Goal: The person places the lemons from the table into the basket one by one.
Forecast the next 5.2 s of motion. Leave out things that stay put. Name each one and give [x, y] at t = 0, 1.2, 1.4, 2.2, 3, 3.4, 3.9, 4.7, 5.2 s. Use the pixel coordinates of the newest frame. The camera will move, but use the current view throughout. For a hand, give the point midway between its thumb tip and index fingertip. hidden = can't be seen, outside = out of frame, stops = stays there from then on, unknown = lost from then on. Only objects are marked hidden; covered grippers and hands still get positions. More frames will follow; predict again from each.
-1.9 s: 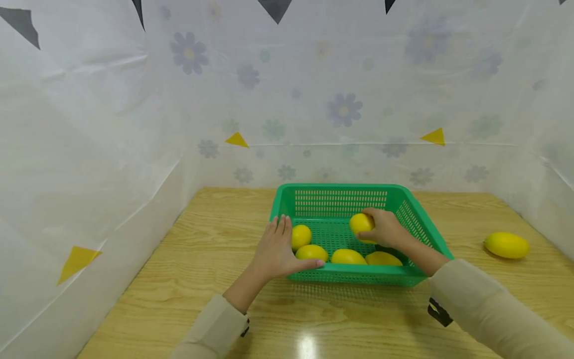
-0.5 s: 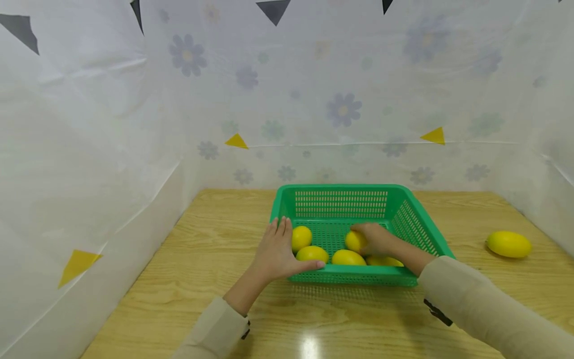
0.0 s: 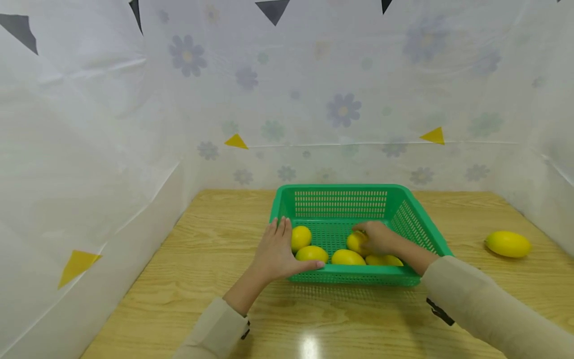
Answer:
right hand: [358, 239] [370, 219] [372, 219] [388, 214] [403, 212] [408, 212] [415, 212] [430, 211] [439, 213]

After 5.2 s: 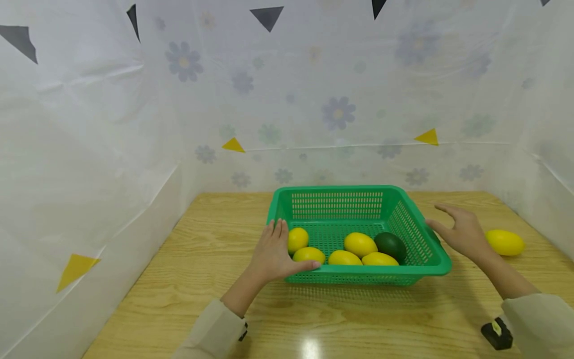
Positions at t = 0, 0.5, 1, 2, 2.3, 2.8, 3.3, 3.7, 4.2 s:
right hand: [433, 213] [440, 216] [453, 221] [471, 229] [475, 231] [484, 233] [490, 238] [497, 238] [502, 238]

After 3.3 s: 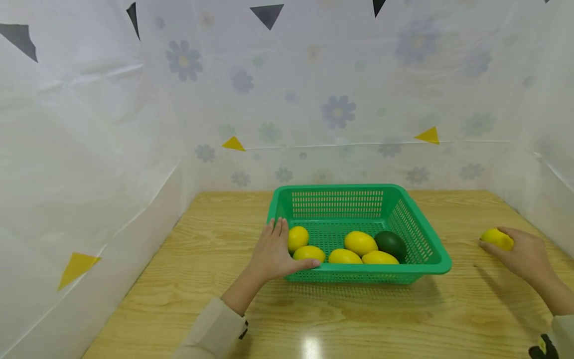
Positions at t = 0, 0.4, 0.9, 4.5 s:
right hand: [491, 237] [498, 237] [502, 237] unknown

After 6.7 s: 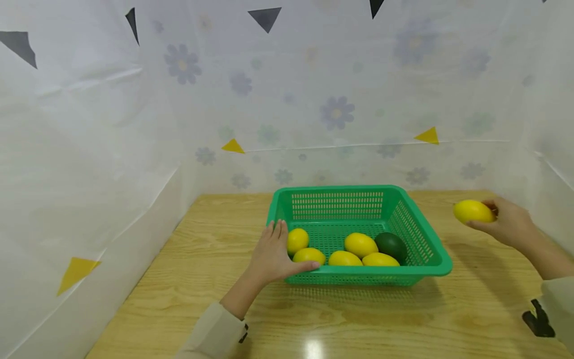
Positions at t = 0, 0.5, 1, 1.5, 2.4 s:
yellow lemon: [474, 212] [467, 206] [457, 202] [447, 199] [423, 197]
right hand: [477, 213] [470, 207] [461, 203] [450, 200] [427, 197]

